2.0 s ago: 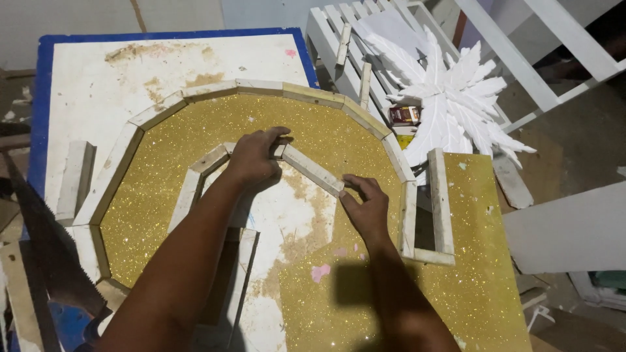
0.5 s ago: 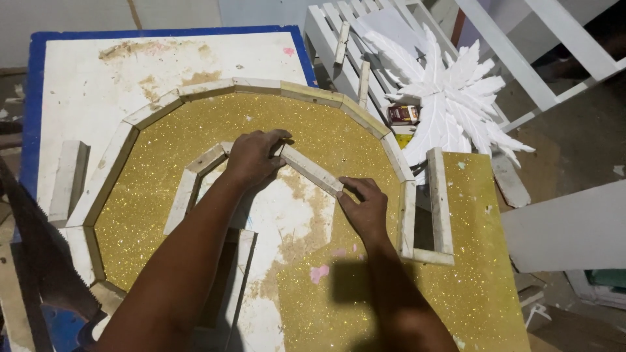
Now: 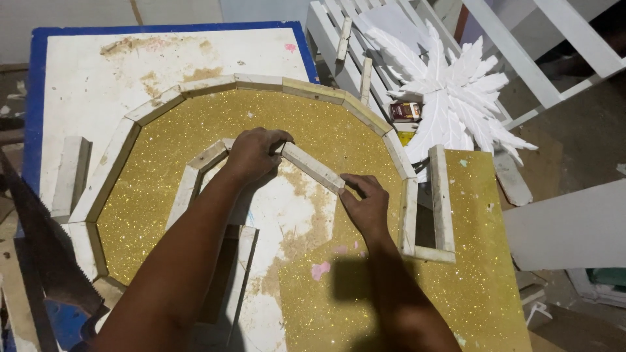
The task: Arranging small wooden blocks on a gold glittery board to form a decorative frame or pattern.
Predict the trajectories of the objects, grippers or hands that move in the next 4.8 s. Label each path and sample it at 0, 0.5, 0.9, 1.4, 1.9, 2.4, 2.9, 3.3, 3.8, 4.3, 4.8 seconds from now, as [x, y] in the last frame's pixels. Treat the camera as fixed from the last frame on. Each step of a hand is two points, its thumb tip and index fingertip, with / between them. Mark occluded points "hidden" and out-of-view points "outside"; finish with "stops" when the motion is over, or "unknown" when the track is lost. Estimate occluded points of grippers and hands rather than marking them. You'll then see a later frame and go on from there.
left hand: [279, 157]/[292, 138] [283, 156]/[291, 137] [283, 155]/[292, 137] [282, 158]/[290, 125] [282, 158]/[289, 121] [284, 156]/[291, 128] [279, 156]/[289, 123] [281, 157]/[290, 122] [284, 157]/[291, 123] [283, 157]/[290, 123] [285, 156]/[293, 134]

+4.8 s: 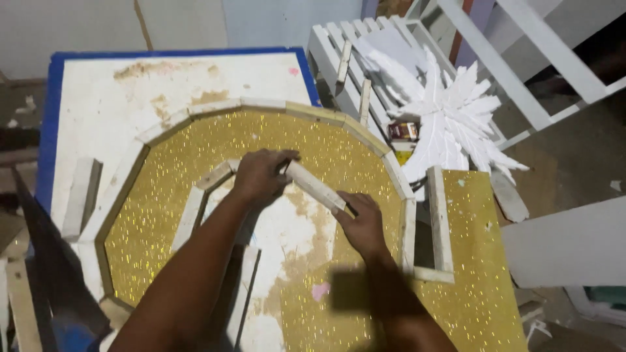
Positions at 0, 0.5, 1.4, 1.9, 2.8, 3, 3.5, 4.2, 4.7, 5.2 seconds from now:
short pale wooden block: [315, 187] [294, 145] [229, 138] [224, 141] stops
longer wooden block with a nail: [365, 103] [365, 103] [385, 88] [365, 170] [319, 249] [311, 251] [320, 262] [282, 263] [309, 267] [338, 205]
left hand: [288, 178]/[296, 157] [274, 156]/[270, 133] [236, 158]/[214, 136] [257, 166]/[259, 155] [318, 277]/[341, 259] [313, 270]/[330, 254] [326, 288]/[337, 271] [295, 243]/[272, 223] [311, 273]/[306, 242] [273, 198]/[268, 180]
right hand: [334, 210]/[338, 196] [338, 164]/[336, 144] [382, 105]/[383, 101] [390, 209]/[379, 192] [331, 294]/[327, 298] [335, 305]/[327, 304] [334, 305]/[330, 301] [323, 321]/[324, 312] [309, 327]/[319, 294] [354, 234]/[362, 218]

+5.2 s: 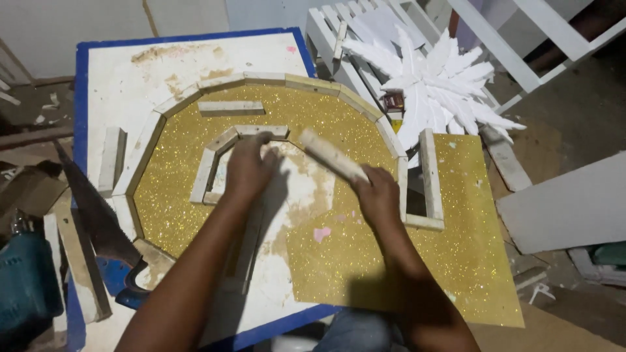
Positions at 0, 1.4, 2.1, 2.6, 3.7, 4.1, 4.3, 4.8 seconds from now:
longer wooden block with a nail: [335, 157] [322, 151] [334, 148] [341, 175] [321, 151] stops
left hand: [275, 151]/[270, 137] [281, 168]/[279, 164] [278, 170]/[276, 163] [353, 180]/[341, 162] [292, 188]/[288, 189] [285, 165]/[278, 153] [284, 138]/[289, 118] [285, 142]/[291, 127]
right hand: [349, 182]/[358, 170] [342, 182]/[345, 159] [359, 164]/[376, 147] [352, 167]/[351, 132] [346, 172]/[346, 156] [345, 177]/[351, 154] [349, 178]/[353, 160] [348, 177]/[351, 161]

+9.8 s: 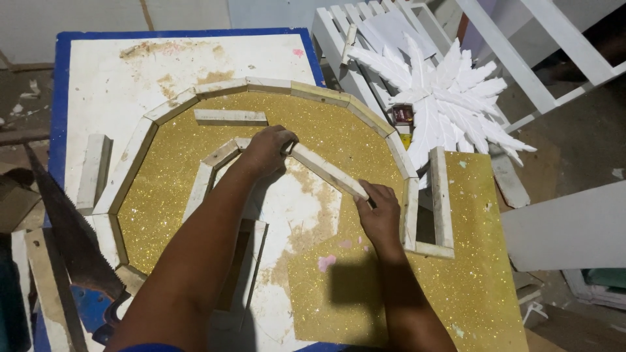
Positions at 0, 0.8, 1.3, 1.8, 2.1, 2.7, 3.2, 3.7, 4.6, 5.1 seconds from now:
left hand: [284, 155]/[296, 139] [287, 156]/[295, 140] [290, 157]/[296, 141] [290, 156]/[296, 141] [292, 156]/[296, 141] [290, 156]/[296, 140] [288, 157]/[296, 138] [287, 155]/[295, 139] [116, 284]/[73, 276] [113, 290]/[96, 277]
right hand: [356, 197]/[360, 182] [355, 198]/[360, 182] [354, 199]/[359, 182] [353, 199]/[357, 182] [352, 199]/[356, 182] [352, 200]/[355, 183] [351, 200]/[355, 183] [351, 201]/[356, 184] [313, 235]/[309, 236] outside/[168, 350]

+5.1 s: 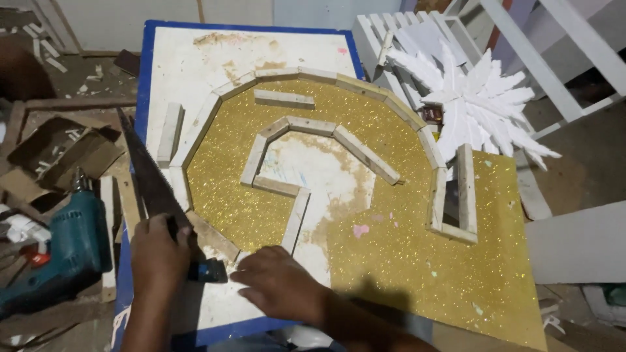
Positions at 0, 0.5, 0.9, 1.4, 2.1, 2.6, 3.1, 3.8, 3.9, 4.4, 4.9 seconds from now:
hand saw with blue handle: [161, 200] [158, 200] [262, 166] [396, 168] [343, 176] [338, 179] [334, 179] [331, 176] [330, 175] [324, 172] [325, 176]
left hand: [185, 228]/[170, 217] [115, 253]/[86, 243] [211, 224]/[186, 214] [336, 146]/[337, 150] [338, 128]/[332, 127] [335, 130]/[331, 126] [335, 130]/[330, 126] [335, 132]/[330, 124] [328, 132]/[329, 125] [335, 133]/[331, 125] [328, 124]/[330, 125]
right hand: [241, 292]/[231, 278] [187, 268]/[163, 243] [288, 257]/[285, 212] [408, 233]/[398, 239] [328, 228]/[329, 226] [322, 227]/[325, 226] [313, 227]/[337, 202] [305, 222]/[327, 198] [305, 221]/[328, 196] [296, 216]/[320, 184] [297, 221]/[300, 226]

